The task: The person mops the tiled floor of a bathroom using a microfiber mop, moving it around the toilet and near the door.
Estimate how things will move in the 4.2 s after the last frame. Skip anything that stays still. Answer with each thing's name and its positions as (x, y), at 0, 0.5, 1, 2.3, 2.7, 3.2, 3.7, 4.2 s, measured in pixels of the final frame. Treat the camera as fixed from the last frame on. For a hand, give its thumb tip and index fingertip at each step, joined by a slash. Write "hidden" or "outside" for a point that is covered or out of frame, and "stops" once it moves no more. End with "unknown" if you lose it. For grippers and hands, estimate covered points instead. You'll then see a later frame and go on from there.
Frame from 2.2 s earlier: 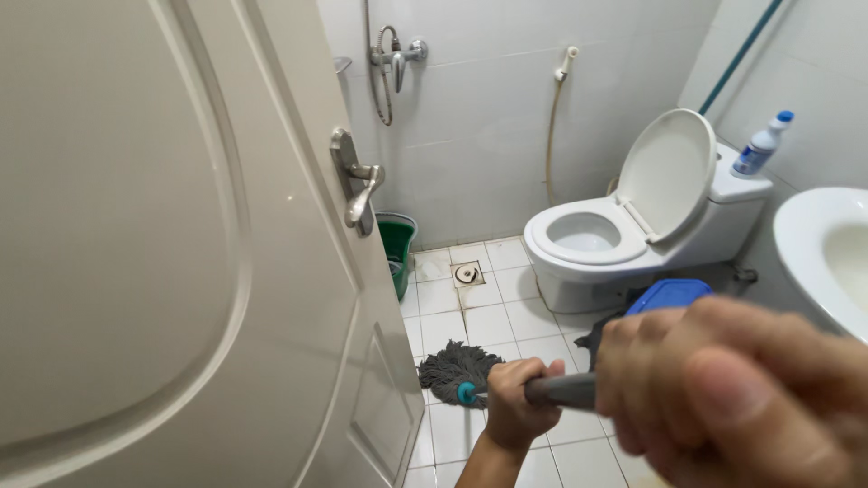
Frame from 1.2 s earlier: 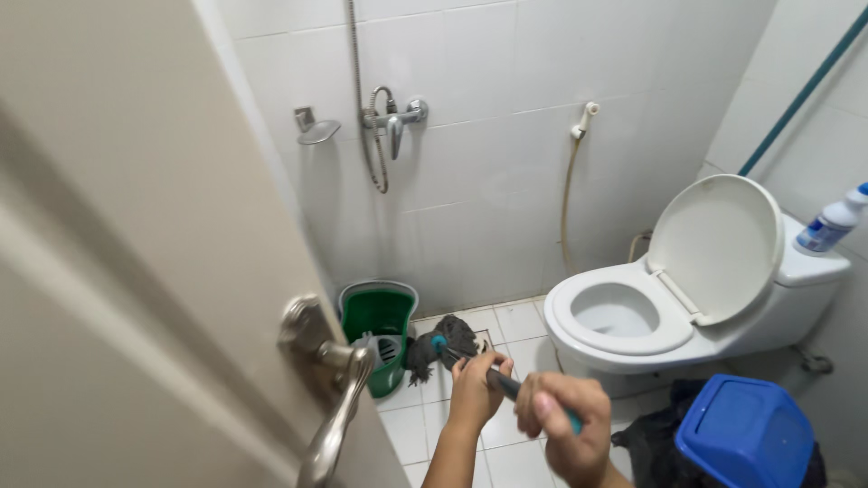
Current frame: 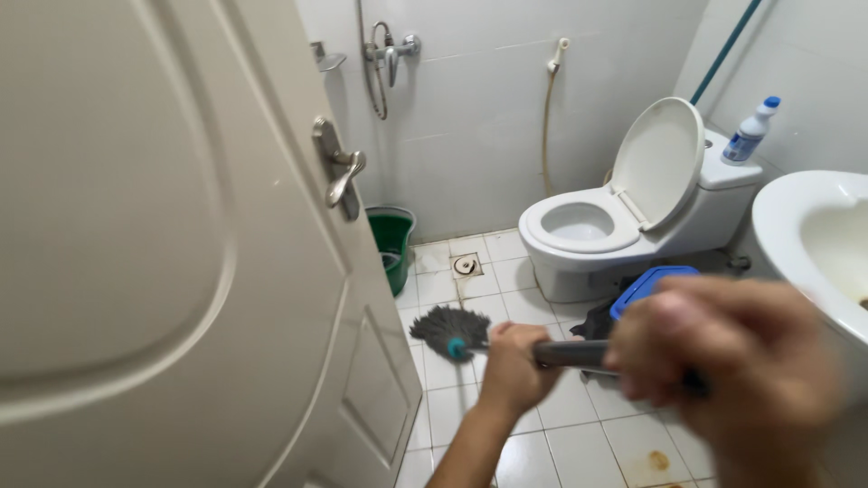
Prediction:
grey microfiber mop with teal fittings: (481, 348) (527, 456) (545, 442) outside outside (403, 352) (473, 403) (533, 352)
left hand: (577, 351)/(550, 361) (617, 380)/(598, 406) (651, 368)/(624, 390) outside (510, 465)/outside (461, 346)/(453, 355) (600, 379)/(567, 407) (642, 345)/(618, 368)
right hand: (672, 306)/(675, 378) (844, 333)/(793, 420) outside/(858, 371) unknown

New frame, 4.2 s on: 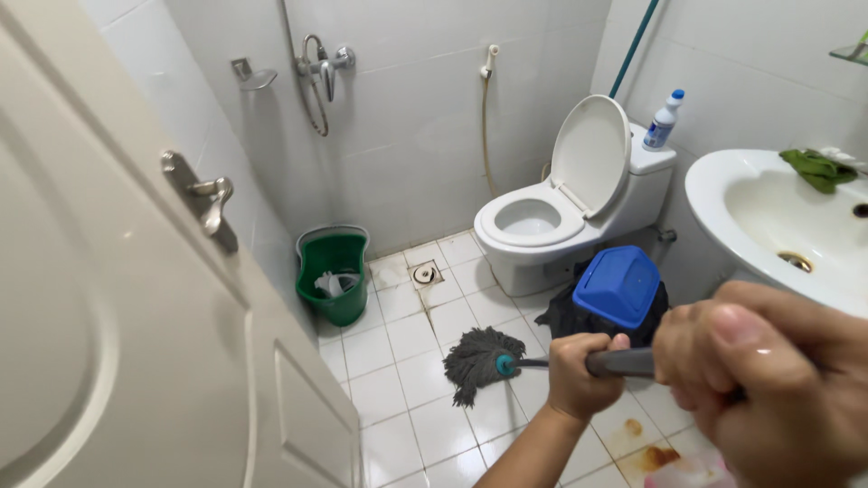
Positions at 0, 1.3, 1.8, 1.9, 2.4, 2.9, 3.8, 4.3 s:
grey microfiber mop with teal fittings: (534, 363) (423, 201) (388, 172) (390, 174) (432, 194) (431, 196) (392, 184) (447, 203)
left hand: (626, 334)/(607, 361) (471, 202)/(466, 208) (430, 182)/(427, 186) (435, 179)/(430, 187) (481, 189)/(479, 209) (469, 191)/(464, 213) (431, 201)/(426, 205) (492, 201)/(488, 216)
right hand: (738, 313)/(743, 392) (484, 107)/(486, 136) (429, 118)/(433, 139) (438, 115)/(444, 136) (511, 131)/(521, 156) (491, 111)/(493, 147) (422, 144)/(429, 167) (517, 120)/(530, 153)

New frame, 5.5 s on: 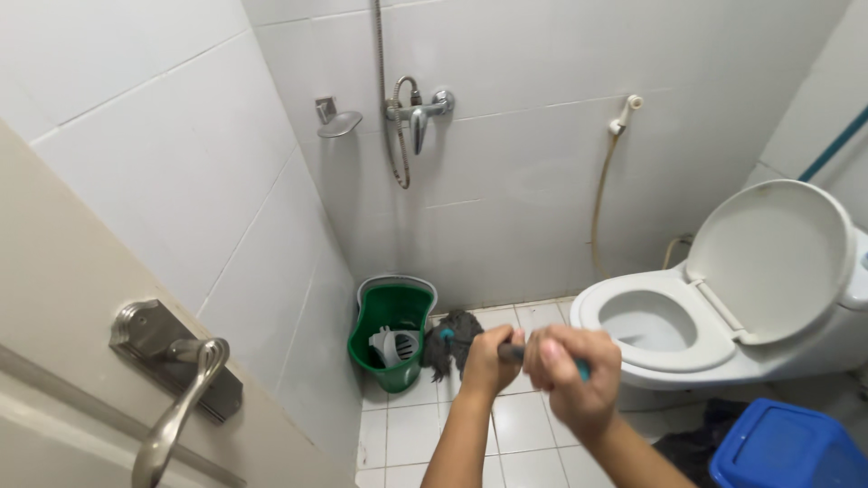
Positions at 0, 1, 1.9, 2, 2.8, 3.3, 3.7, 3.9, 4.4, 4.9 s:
grey microfiber mop with teal fittings: (462, 342) outside outside outside hidden outside outside (638, 438) (570, 287) (598, 360)
left hand: (522, 330)/(512, 346) outside outside outside unknown
right hand: (550, 345)/(549, 378) outside unknown

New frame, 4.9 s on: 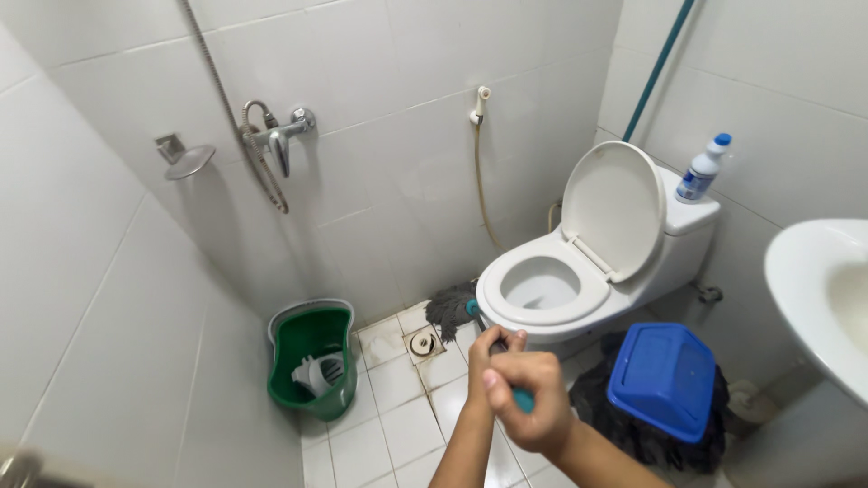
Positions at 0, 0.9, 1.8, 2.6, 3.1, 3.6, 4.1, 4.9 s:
grey microfiber mop with teal fittings: (481, 321) hidden outside hidden hidden hidden hidden hidden
left hand: (524, 333)/(509, 351) outside outside unknown

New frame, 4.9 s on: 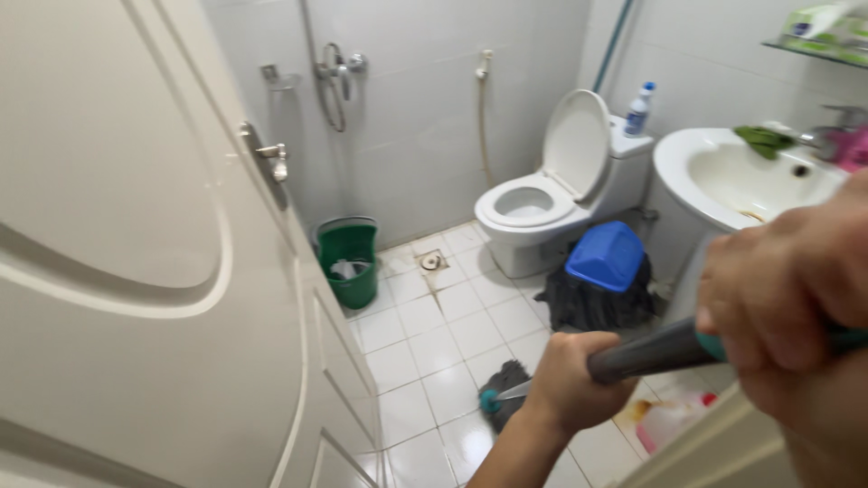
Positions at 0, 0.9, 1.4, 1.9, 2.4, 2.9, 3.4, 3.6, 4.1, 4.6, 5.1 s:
grey microfiber mop with teal fittings: (514, 392) (451, 232) (389, 173) (412, 165) (462, 159) (420, 149) (414, 160) (426, 163) (461, 160) (412, 148) (392, 148)
left hand: (636, 367)/(622, 370) (489, 238)/(483, 243) (416, 192)/(416, 193) (445, 176)/(444, 183) (494, 169)/(491, 188) (448, 162)/(445, 175) (435, 178)/(437, 183) (451, 183)/(451, 184) (485, 173)/(482, 191) (436, 166)/(435, 178) (418, 169)/(415, 173)
right hand: (836, 228)/(811, 309) (497, 179)/(495, 199) (407, 146)/(411, 155) (458, 135)/(457, 153) (535, 73)/(538, 108) (464, 91)/(464, 113) (438, 133)/(442, 150) (455, 133)/(463, 151) (512, 98)/(515, 118) (439, 111)/(446, 124) (408, 125)/(415, 135)

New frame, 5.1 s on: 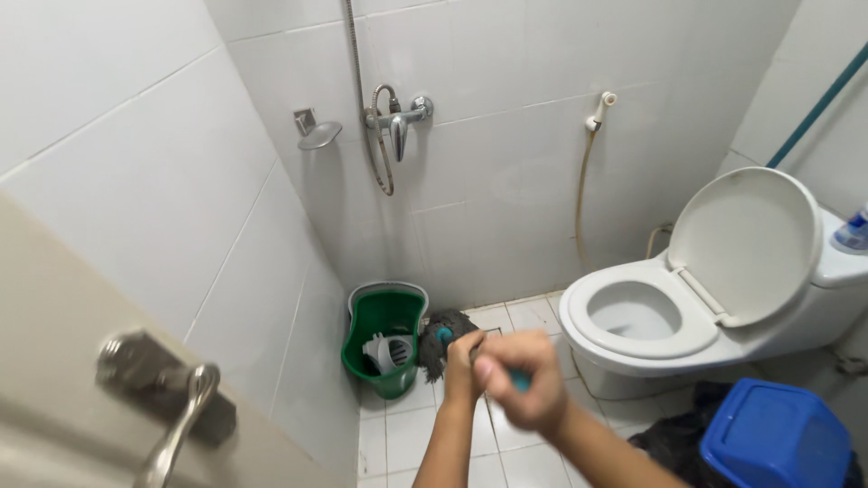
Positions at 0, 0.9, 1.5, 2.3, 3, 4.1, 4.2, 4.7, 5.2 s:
grey microfiber mop with teal fittings: (449, 339) outside outside outside outside (568, 325) (584, 346) outside outside
left hand: (495, 348)/(488, 351) outside (601, 459)/(573, 480) (755, 483)/outside (808, 464)/outside (589, 353)/(576, 348) (615, 371)/(595, 384) outside outside

